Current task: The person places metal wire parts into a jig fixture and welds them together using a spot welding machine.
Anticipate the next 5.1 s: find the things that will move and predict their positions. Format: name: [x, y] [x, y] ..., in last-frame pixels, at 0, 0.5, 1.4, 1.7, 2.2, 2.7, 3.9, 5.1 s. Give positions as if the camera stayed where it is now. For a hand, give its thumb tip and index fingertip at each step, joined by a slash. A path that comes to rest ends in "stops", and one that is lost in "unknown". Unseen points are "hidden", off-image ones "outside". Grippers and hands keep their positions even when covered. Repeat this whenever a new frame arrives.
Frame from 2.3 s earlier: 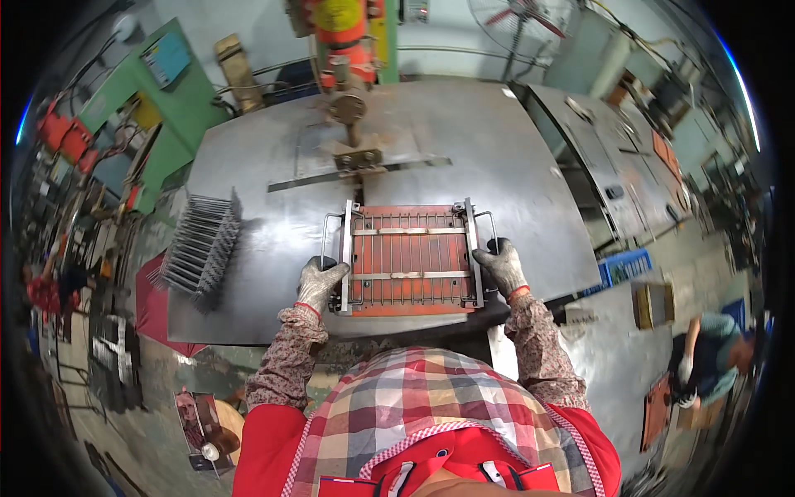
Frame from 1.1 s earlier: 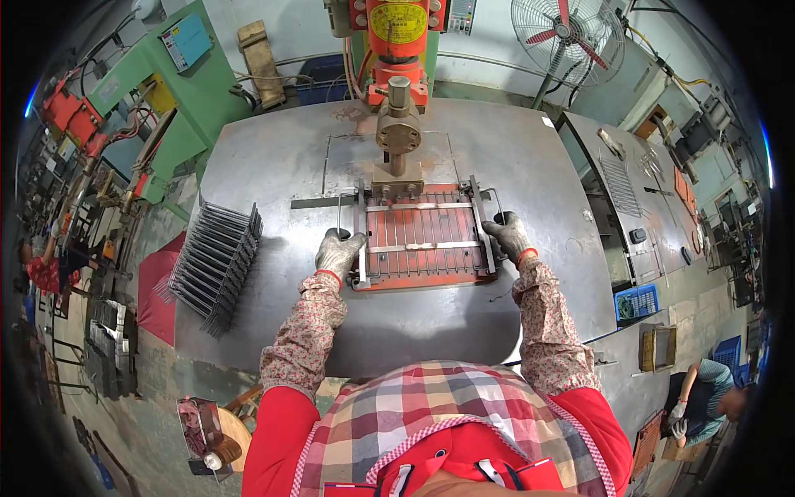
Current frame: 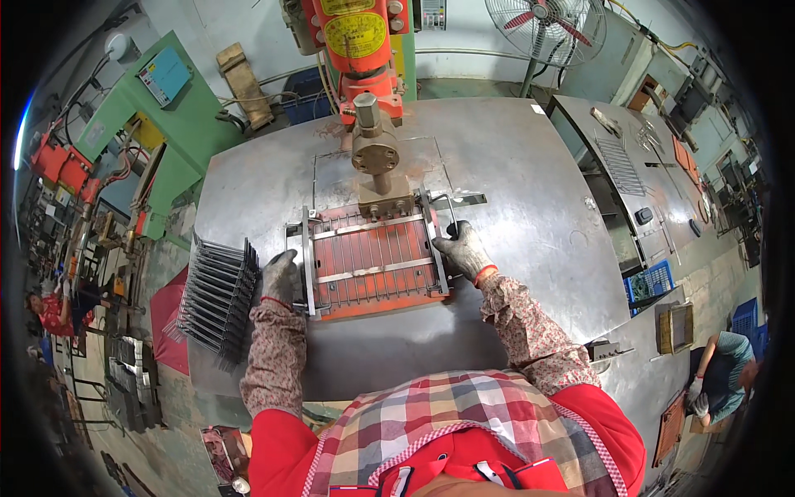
red jig plate with handles: [373, 260] [390, 247] [416, 252] [419, 250] [385, 258] [373, 259] [405, 302] [405, 302]
metal ladder-shaped clamp frame: [371, 248] [385, 243] [416, 250] [418, 249] [384, 254] [373, 257] [565, 242] [563, 234]
welded wire rack: [373, 256] [390, 242] [420, 248] [423, 247] [387, 256] [376, 257] [403, 280] [215, 283]
left hand: [295, 252]/[294, 261] [422, 331]/[428, 319] [358, 259]/[329, 246] [362, 259]/[334, 247] [326, 264]/[302, 252] [309, 267]/[292, 259] [332, 231]/[326, 234] [189, 320]/[188, 323]
right hand: [436, 241]/[453, 231] [451, 227]/[476, 191] [485, 237]/[496, 224] [489, 236]/[499, 226] [453, 246]/[469, 236] [439, 246]/[456, 233] [601, 271]/[605, 267] [553, 264]/[559, 245]

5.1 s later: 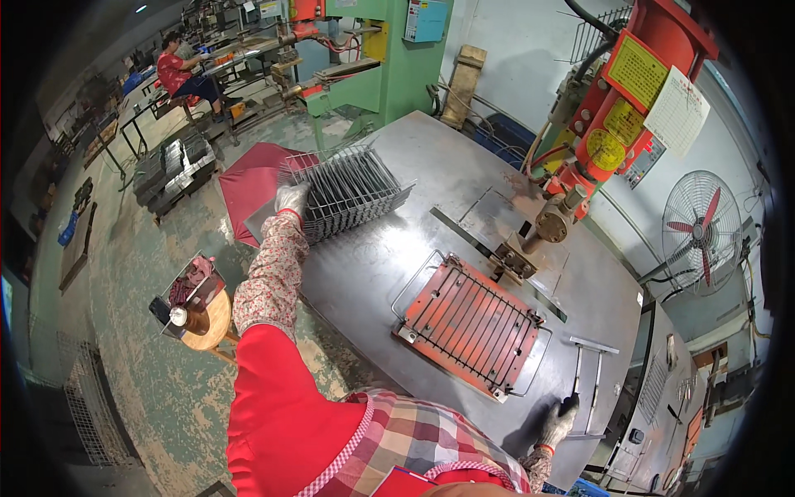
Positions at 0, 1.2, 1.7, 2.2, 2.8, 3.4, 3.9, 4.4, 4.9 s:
red jig plate with handles: [472, 326] [472, 326] [461, 351] [473, 487] outside outside outside stops
metal ladder-shaped clamp frame: [586, 388] [584, 396] [606, 390] stops
left hand: [307, 183]/[300, 183] [363, 198]/[356, 194] [400, 283]/[397, 293] [494, 436]/[481, 444] [503, 471]/[501, 470] [497, 479]/[493, 479] [486, 486]/[483, 482] [484, 491]/[483, 488] [483, 493]/[482, 490]
right hand: [560, 404]/[575, 395] [552, 409]/[570, 398] [496, 406]/[507, 400] outside outside outside outside outside outside

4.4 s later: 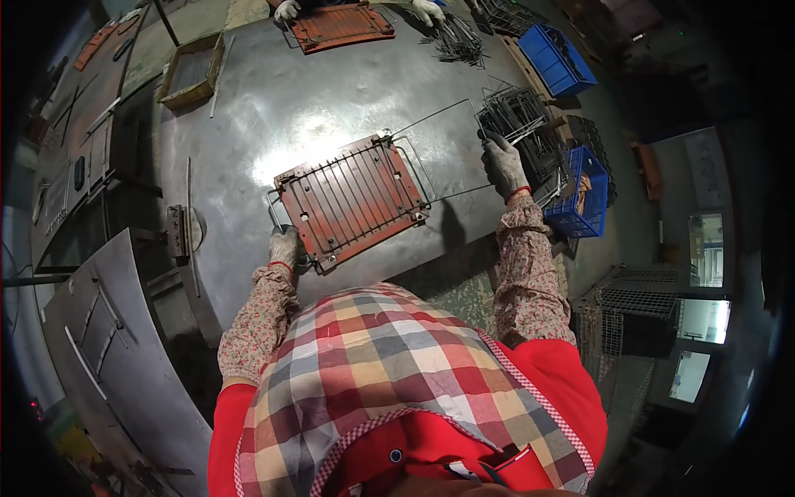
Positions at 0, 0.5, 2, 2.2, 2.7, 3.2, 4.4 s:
red jig plate with handles: [352, 204] [354, 202] [355, 199] [356, 199] [354, 199] [355, 196] [366, 169]
rectangular wire frame: [435, 155] [436, 154] [398, 169] [386, 172] [360, 180] [356, 194] [366, 167]
left hand: [294, 226]/[293, 230] [296, 223]/[296, 227] [299, 224]/[298, 227] [300, 224]/[299, 228] [302, 223]/[300, 227] [299, 232]/[298, 236] [294, 253]/[299, 257]
right hand: [487, 140]/[481, 132] [489, 141]/[482, 134] [463, 142]/[467, 130] [448, 144]/[453, 134] [417, 149]/[423, 136] [421, 204]/[417, 204] [345, 244]/[353, 239]

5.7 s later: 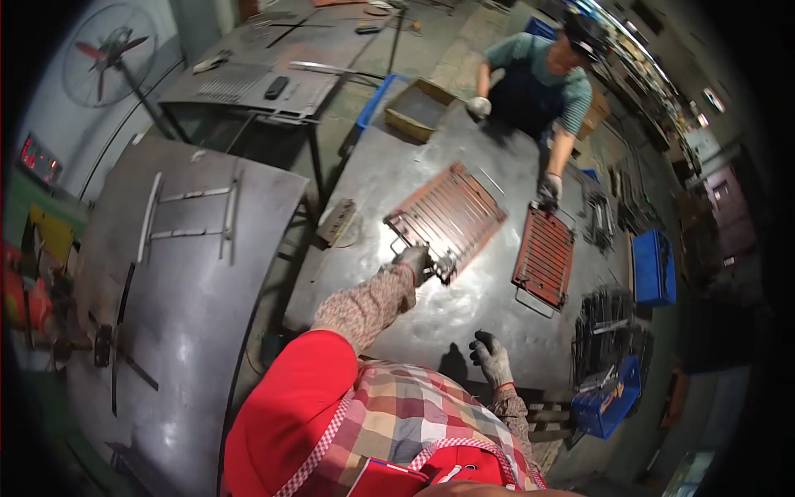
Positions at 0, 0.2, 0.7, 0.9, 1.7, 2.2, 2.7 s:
metal ladder-shaped clamp frame: [189, 215] [189, 215] [208, 225] [292, 262] [418, 310] [419, 310] [256, 329]
red jig plate with handles: [446, 221] [435, 277] [436, 293] [413, 307] [421, 313] [422, 314] [242, 350]
left hand: [429, 246]/[429, 251] [402, 292]/[404, 297] [371, 315]/[373, 311] [357, 314]/[358, 313] [371, 317]/[347, 313] [370, 325]/[350, 327] [216, 373]/[214, 376]
right hand: [478, 343]/[478, 335] [399, 263]/[405, 247] [251, 227]/[263, 222] [357, 258]/[358, 253] [464, 312]/[473, 306] [467, 288]/[473, 287] [320, 273]/[329, 263]

